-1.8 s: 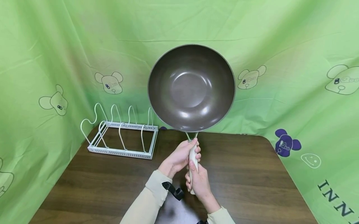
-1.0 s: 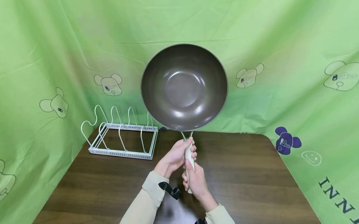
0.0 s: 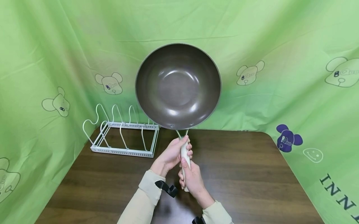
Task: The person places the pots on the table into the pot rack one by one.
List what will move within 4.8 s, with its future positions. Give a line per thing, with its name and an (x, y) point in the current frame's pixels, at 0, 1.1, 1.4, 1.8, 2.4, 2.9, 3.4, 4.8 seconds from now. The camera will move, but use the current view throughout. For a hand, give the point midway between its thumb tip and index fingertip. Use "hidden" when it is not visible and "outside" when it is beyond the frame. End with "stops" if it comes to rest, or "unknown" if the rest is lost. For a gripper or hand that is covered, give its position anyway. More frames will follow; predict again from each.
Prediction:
white wok with dark interior: (178, 88) (172, 87) (170, 87) (169, 86) (165, 86) (161, 87) (157, 88) (146, 89)
left hand: (198, 139) (193, 139) (193, 138) (191, 138) (188, 137) (185, 137) (182, 137) (174, 138)
right hand: (190, 162) (186, 161) (185, 161) (184, 161) (181, 161) (179, 161) (176, 161) (170, 162)

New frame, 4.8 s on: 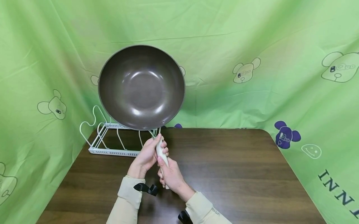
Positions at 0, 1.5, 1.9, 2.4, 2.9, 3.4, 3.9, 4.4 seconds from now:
white wok with dark interior: (142, 89) (131, 89) (129, 88) (125, 90) (122, 91) (117, 91) (113, 91) (107, 91)
left hand: (171, 137) (164, 136) (163, 136) (160, 136) (158, 136) (155, 136) (152, 136) (149, 135)
right hand: (168, 162) (162, 161) (161, 161) (159, 161) (157, 161) (154, 161) (152, 162) (149, 162)

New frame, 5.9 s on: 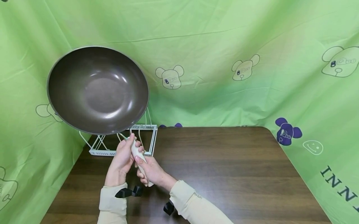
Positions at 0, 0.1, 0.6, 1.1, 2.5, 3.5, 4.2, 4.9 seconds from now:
white wok with dark interior: (99, 91) (98, 92) (97, 92) (96, 91) (101, 89) (108, 92) (113, 94) (118, 97)
left hand: (144, 136) (144, 136) (143, 137) (143, 137) (144, 141) (144, 143) (144, 145) (147, 147)
right hand: (144, 162) (144, 162) (144, 164) (144, 164) (144, 166) (145, 166) (146, 169) (147, 170)

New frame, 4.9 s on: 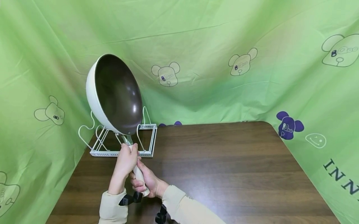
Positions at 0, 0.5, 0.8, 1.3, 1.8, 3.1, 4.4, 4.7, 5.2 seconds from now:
white wok with dark interior: (114, 97) (117, 99) (119, 100) (122, 103) (125, 105) (130, 115) (132, 119) (131, 119) (131, 122)
left hand: (145, 146) (147, 148) (147, 150) (149, 153) (149, 154) (150, 160) (150, 164) (150, 166) (148, 168)
right hand: (145, 169) (146, 171) (147, 172) (148, 172) (147, 174) (148, 179) (145, 181) stops

